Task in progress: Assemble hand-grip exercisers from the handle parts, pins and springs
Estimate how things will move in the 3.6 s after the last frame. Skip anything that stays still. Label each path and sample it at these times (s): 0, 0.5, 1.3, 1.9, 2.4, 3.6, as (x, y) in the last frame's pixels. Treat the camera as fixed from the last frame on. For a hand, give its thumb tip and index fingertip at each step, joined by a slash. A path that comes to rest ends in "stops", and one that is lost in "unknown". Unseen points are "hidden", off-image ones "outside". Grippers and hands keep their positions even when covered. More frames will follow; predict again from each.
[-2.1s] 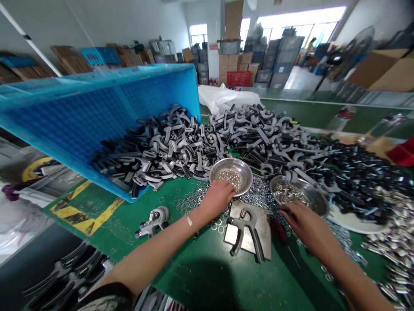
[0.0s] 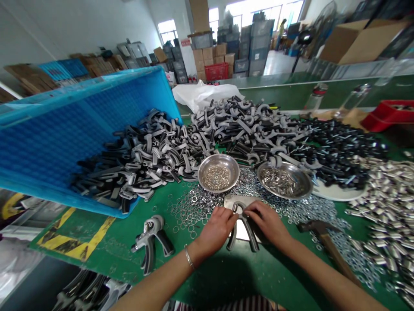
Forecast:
grey and black hand-grip exerciser: (241, 218) (238, 219) (233, 221) (235, 221) (231, 224) (241, 220)
wooden-handled claw hammer: (329, 245) (329, 245) (329, 245) (287, 236) (253, 229) (273, 221)
left hand: (233, 223)/(239, 216) (230, 218)/(234, 217) (217, 228)/(221, 228) (226, 215)/(226, 216) (215, 212)/(215, 211) (236, 207)/(235, 206)
right hand: (247, 210)/(247, 213) (239, 218)/(240, 218) (256, 227)/(237, 218) unknown

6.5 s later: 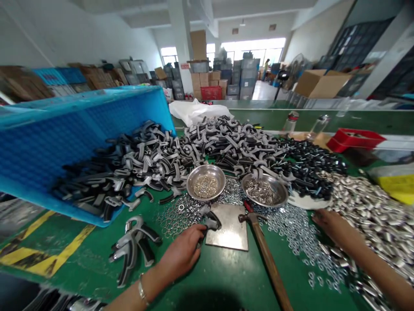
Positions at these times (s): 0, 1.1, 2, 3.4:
grey and black handle part: (211, 216) hidden (223, 214) (208, 253)
metal spring: hidden (257, 244) (233, 239) (227, 252)
left hand: (197, 245)/(204, 237) (230, 200)/(231, 200) (217, 208)/(223, 206) (226, 252)/(226, 248)

